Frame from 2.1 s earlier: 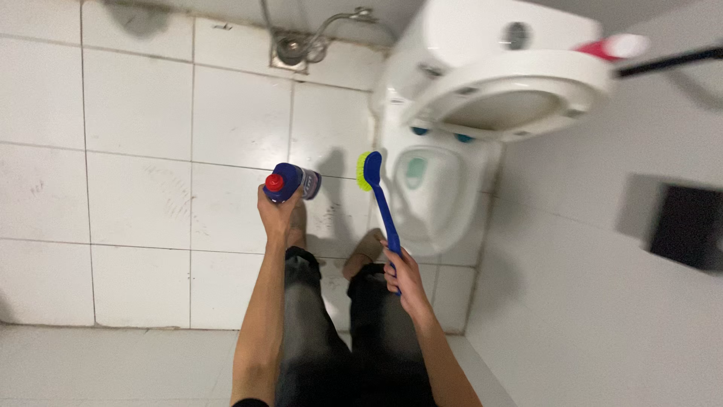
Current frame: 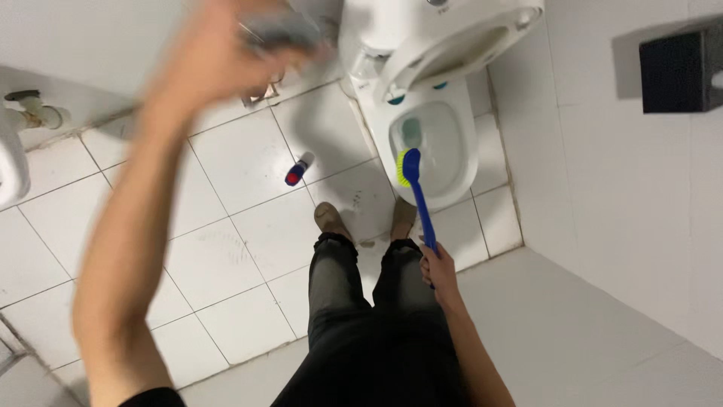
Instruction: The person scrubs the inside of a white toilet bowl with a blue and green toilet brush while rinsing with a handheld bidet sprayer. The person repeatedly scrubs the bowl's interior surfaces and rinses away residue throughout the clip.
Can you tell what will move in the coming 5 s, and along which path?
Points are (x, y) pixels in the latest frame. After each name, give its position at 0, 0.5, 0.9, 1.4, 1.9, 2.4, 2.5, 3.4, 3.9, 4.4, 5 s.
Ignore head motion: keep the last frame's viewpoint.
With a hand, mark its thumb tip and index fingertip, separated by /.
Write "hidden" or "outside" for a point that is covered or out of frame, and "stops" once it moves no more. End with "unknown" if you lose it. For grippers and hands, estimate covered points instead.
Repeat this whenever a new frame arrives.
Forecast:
blue and green toilet brush: (419, 201) (465, 208) (436, 196) (414, 181) (414, 180) (404, 171) (405, 181) (400, 198) (395, 184) (400, 189) (392, 176)
chrome handheld bidet sprayer: hidden (384, 119) (382, 169) (375, 175) (382, 171) (382, 166) (379, 168) (376, 176) stops
right hand: (422, 245)/(418, 238) (465, 254)/(458, 246) (443, 239)/(437, 233) (417, 209)/(407, 212) (417, 205)/(404, 209) (410, 190)/(398, 196) (408, 192)/(395, 199) (401, 202)/(394, 215) (396, 188)/(388, 203) stops

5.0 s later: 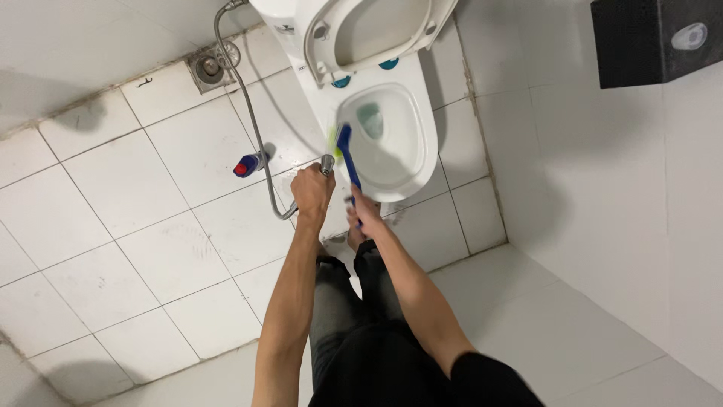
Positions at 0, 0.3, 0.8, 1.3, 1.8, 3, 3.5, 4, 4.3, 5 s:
blue and green toilet brush: (351, 168) (355, 178) (350, 144) (357, 136) (347, 103) (371, 114) (342, 104) (353, 162) (353, 191) (368, 190)
chrome handheld bidet sprayer: (324, 168) (330, 162) (331, 155) (308, 126) (307, 110) (299, 105) (296, 114) (312, 168) (320, 194) (347, 209)
left hand: (327, 171)/(322, 177) (333, 163)/(327, 171) (336, 155)/(329, 161) (316, 128)/(309, 140) (312, 115)/(306, 125) (306, 110)/(302, 120) (300, 113)/(298, 124) (314, 170)/(309, 177) (325, 195)/(318, 201) (347, 208)/(342, 215)
right hand: (354, 185)/(350, 200) (355, 190)/(349, 206) (357, 144)/(350, 156) (365, 152)/(353, 165) (352, 127)/(340, 138) (381, 164)/(372, 186) (352, 161)/(352, 185) (357, 188)/(360, 182) (354, 205)/(355, 199) (375, 216)/(376, 213)

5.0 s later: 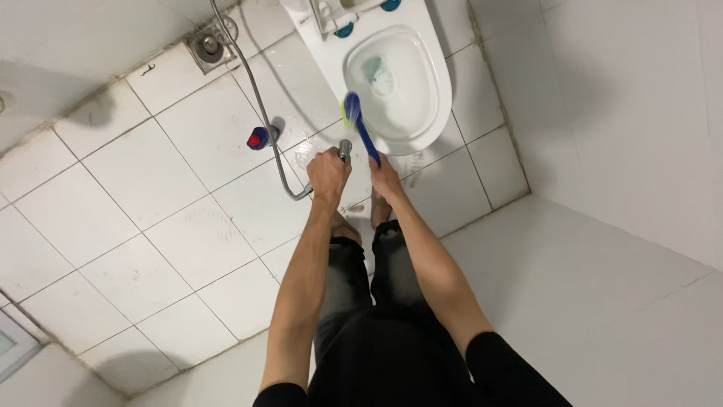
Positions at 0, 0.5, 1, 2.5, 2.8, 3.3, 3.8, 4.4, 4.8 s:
blue and green toilet brush: (364, 135) (363, 148) (376, 163) (338, 111) (342, 123) (334, 90) (379, 34) (407, 44) (415, 34)
chrome handheld bidet sprayer: (342, 154) (344, 159) (346, 154) (292, 102) (301, 101) (307, 83) (328, 60) (360, 52) (366, 56)
left hand: (342, 153)/(338, 160) (345, 161)/(341, 168) (348, 160)/(342, 166) (294, 105)/(290, 113) (304, 105)/(299, 114) (311, 87)/(307, 97) (331, 62)/(325, 73) (361, 54)/(358, 65) (371, 59)/(365, 68)
right hand: (374, 161)/(375, 159) (377, 173)/(380, 169) (385, 186)/(387, 182) (345, 136)/(348, 139) (344, 140)/(347, 142) (339, 104)/(336, 114) (377, 51)/(369, 53) (409, 65)/(411, 72) (425, 70)/(430, 69)

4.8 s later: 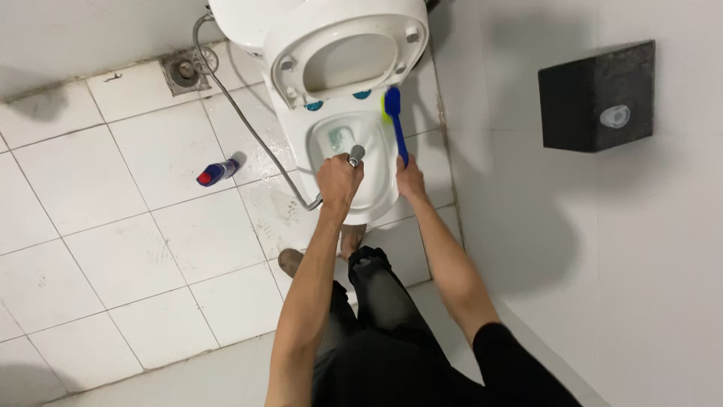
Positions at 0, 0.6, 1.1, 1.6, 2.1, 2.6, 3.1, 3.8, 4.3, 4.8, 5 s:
blue and green toilet brush: (400, 136) (412, 181) (404, 206) (398, 230) (395, 231) (351, 264) (336, 256) (319, 229) (342, 252) (368, 251) (387, 232)
chrome handheld bidet sprayer: (355, 158) (373, 170) (372, 208) (363, 252) (358, 263) (307, 251) (281, 252) (294, 252) (325, 257) (340, 254) (344, 253)
left hand: (359, 162)/(352, 168) (374, 173)/(369, 178) (374, 210)/(366, 214) (363, 254)/(355, 256) (357, 265)/(350, 266) (311, 255)/(304, 261) (286, 253)/(282, 261) (299, 256)/(293, 261) (327, 263)/(321, 266) (341, 256)/(336, 261) (342, 257)/(337, 260)
right hand: (403, 169)/(408, 165) (408, 188)/(407, 188) (400, 214)/(399, 213) (390, 258)/(387, 257) (384, 269)/(388, 265) (349, 282)/(349, 279) (333, 265)/(331, 267) (327, 265)/(326, 264) (349, 277)/(354, 268) (380, 270)/(386, 260) (386, 263)/(391, 258)

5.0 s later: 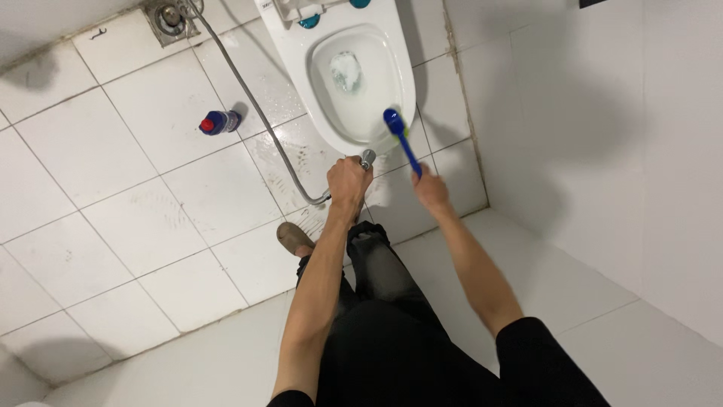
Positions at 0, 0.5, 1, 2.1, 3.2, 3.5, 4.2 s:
blue and green toilet brush: (407, 148) (386, 167) (386, 171) (378, 173) (390, 170) (384, 172) (357, 173)
chrome handheld bidet sprayer: (366, 162) (367, 159) (366, 167) (369, 161) (379, 157) (379, 153) (344, 148)
left hand: (364, 165)/(359, 171) (368, 160)/(361, 170) (363, 169)/(359, 175) (369, 164)/(364, 172) (380, 161)/(374, 167) (381, 157)/(374, 166) (349, 153)/(341, 163)
right hand: (409, 181)/(414, 177) (401, 185)/(406, 181) (408, 181)/(413, 172) (382, 192)/(384, 189) (392, 183)/(393, 186) (382, 187)/(383, 192) (359, 178)/(355, 188)

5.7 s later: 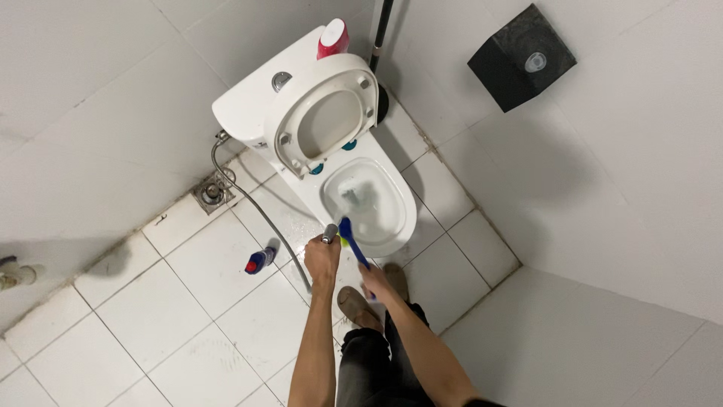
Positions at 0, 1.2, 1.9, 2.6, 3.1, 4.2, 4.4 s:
blue and green toilet brush: (357, 251) (342, 221) (341, 210) (327, 247) (332, 222) (355, 255) (351, 245)
chrome handheld bidet sprayer: (329, 235) (324, 223) (323, 220) (285, 200) (305, 247) (321, 265) (321, 272)
left hand: (335, 238)/(332, 244) (331, 219)/(330, 231) (329, 219)/(328, 228) (292, 200)/(291, 210) (309, 248)/(308, 256) (323, 265)/(320, 272) (323, 273)/(321, 280)
right hand: (358, 260)/(357, 269) (349, 235)/(349, 244) (352, 225)/(353, 236) (337, 250)/(338, 256) (342, 243)/(342, 248) (360, 264)/(361, 269) (358, 259)/(360, 266)

